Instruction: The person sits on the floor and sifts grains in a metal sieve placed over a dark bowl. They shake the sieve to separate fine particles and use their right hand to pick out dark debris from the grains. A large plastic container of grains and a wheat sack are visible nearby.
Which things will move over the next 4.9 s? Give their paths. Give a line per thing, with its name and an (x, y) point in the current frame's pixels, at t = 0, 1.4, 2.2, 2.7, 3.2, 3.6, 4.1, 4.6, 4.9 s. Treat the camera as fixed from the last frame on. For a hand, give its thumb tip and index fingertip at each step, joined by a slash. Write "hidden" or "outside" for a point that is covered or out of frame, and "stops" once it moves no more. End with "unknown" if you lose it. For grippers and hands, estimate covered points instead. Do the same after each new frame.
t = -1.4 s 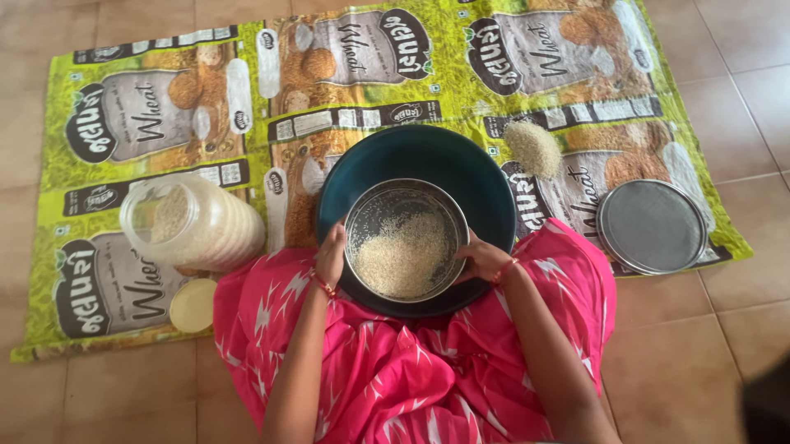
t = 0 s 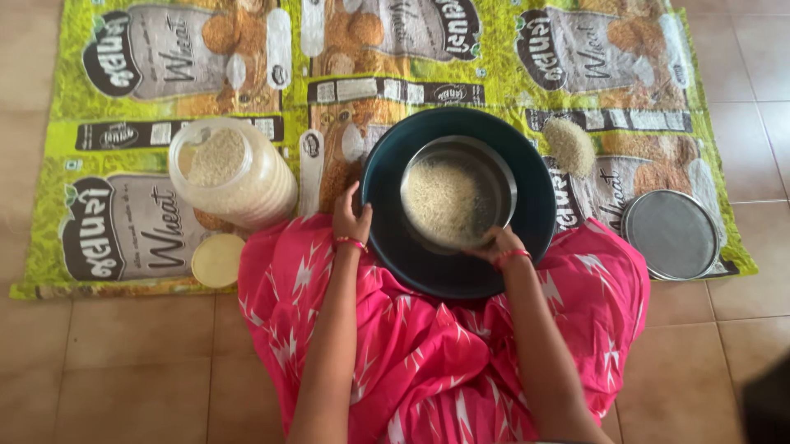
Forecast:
round metal sieve with grains: (458, 195) (445, 207) (466, 186) (441, 206) (471, 187) (466, 188) (441, 215) (467, 185) (465, 184)
right hand: (484, 237)/(488, 218) (475, 241)/(473, 229) (479, 234)/(483, 215) (470, 244)/(476, 222) (479, 239)/(485, 221) (473, 241)/(478, 224) stops

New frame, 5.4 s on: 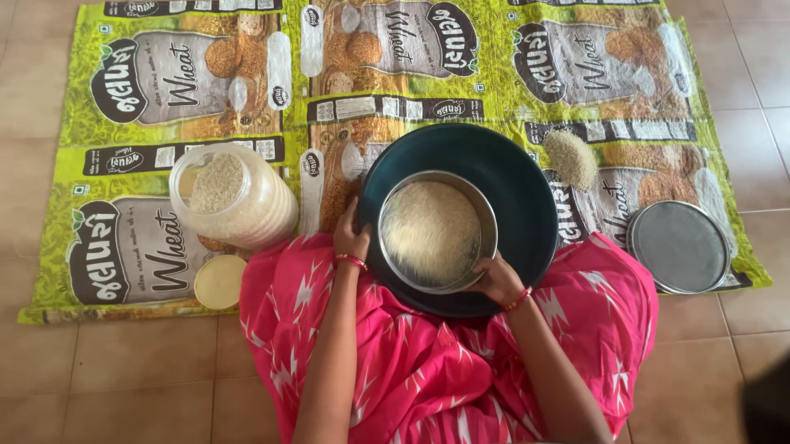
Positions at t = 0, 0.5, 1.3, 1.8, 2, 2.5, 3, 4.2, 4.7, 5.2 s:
round metal sieve with grains: (438, 232) (448, 225) (489, 213) (464, 219) (441, 219) (467, 220) (474, 217) (470, 211) (475, 214) (449, 215)
left hand: (367, 223)/(354, 195) (377, 223)/(369, 203) (392, 209)/(409, 199) (385, 208)/(403, 199) (378, 199)/(394, 195) (386, 214)/(396, 206) (384, 212)/(392, 199) (386, 210)/(401, 199) (382, 217)/(395, 203) (378, 215)/(395, 202)
right hand: (475, 263)/(477, 237) (498, 249)/(499, 215) (543, 197)/(511, 197) (542, 208)/(510, 200) (534, 208)/(499, 199) (531, 203)/(506, 196) (530, 201)/(508, 194) (539, 201)/(511, 194) (534, 202)/(506, 193) (516, 213)/(502, 200)

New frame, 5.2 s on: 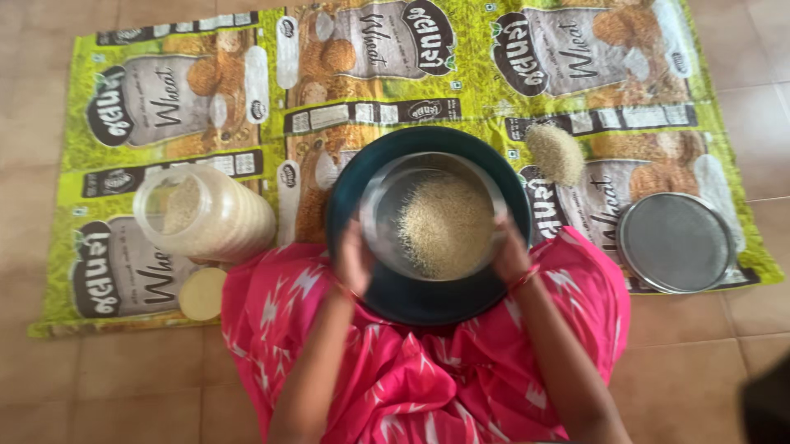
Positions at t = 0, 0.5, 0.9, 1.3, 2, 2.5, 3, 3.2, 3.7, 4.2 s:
round metal sieve with grains: (433, 217) (432, 223) (431, 229) (432, 236) (436, 256) (439, 251) stops
left hand: (356, 222)/(377, 206) (366, 239)/(366, 214) (381, 261)/(366, 225) (380, 268)/(368, 225) (384, 238)/(384, 225) (386, 252)/(384, 222) (385, 251)/(387, 219) stops
right hand: (504, 211)/(493, 197) (484, 237)/(488, 195) (484, 234)/(484, 197) (481, 235)/(479, 206) (480, 233)/(473, 212) (453, 254)/(476, 236) (417, 262)/(409, 235) (460, 250)/(468, 226) (453, 249)/(459, 231) (440, 258)/(439, 236)

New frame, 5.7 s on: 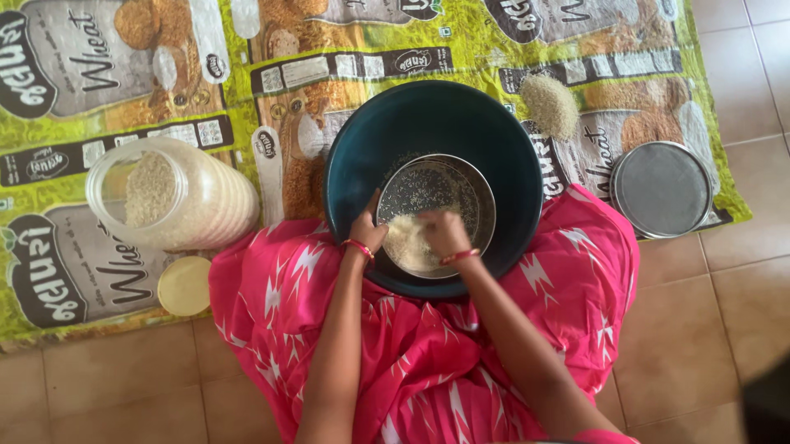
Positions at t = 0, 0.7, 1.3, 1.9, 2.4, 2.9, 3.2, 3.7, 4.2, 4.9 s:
right hand: (425, 226)/(415, 217) (451, 233)/(455, 214) (444, 225)/(430, 201) (439, 269)/(422, 260) (433, 265)/(415, 250) (469, 213)/(461, 195) (452, 264)/(437, 255) (461, 242)/(453, 224) (462, 248)/(453, 235) (419, 266)/(406, 260)

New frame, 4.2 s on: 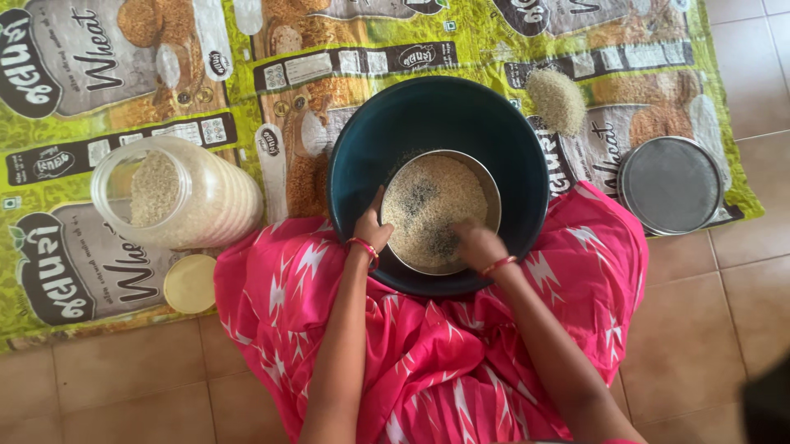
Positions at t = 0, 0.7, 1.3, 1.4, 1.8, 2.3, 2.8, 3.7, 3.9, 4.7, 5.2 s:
right hand: (463, 244)/(453, 230) (419, 262)/(406, 256) (415, 253)/(396, 244) (420, 229)/(403, 221) (410, 232)/(397, 227) (445, 191)/(436, 177) (437, 222)/(417, 206) (464, 200)/(448, 182) (458, 213)/(432, 189) (431, 239)/(418, 227) (395, 218)/(392, 214)

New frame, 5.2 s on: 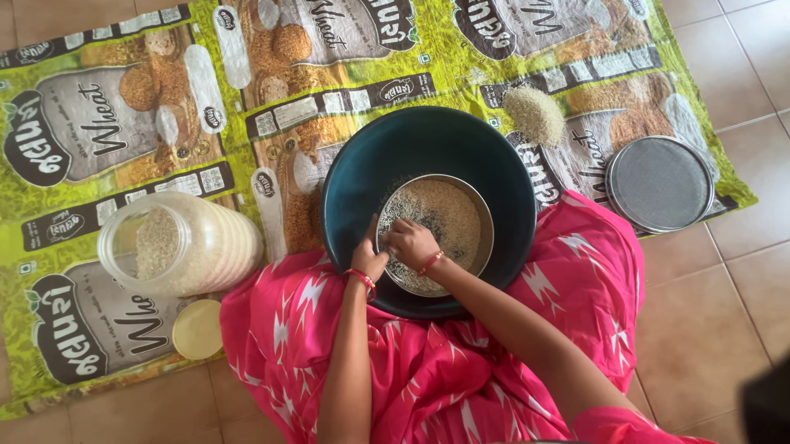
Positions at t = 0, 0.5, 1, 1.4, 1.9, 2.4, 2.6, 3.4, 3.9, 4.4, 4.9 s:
left hand: (384, 252)/(373, 212) (386, 253)/(372, 212) (386, 251)/(374, 214) (391, 231)/(375, 212) (391, 232)/(376, 213) (389, 231)/(376, 213) (390, 231)/(376, 212) (387, 242)/(375, 210) stops
right hand: (389, 245)/(386, 241) (407, 238)/(394, 235) (405, 231)/(404, 233) (394, 246)/(395, 244) (400, 236)/(403, 232) (390, 245)/(393, 241) (405, 230)/(406, 230) (476, 226)/(471, 218) (441, 251)/(425, 239) (437, 272)/(425, 251) (438, 246)/(417, 220)

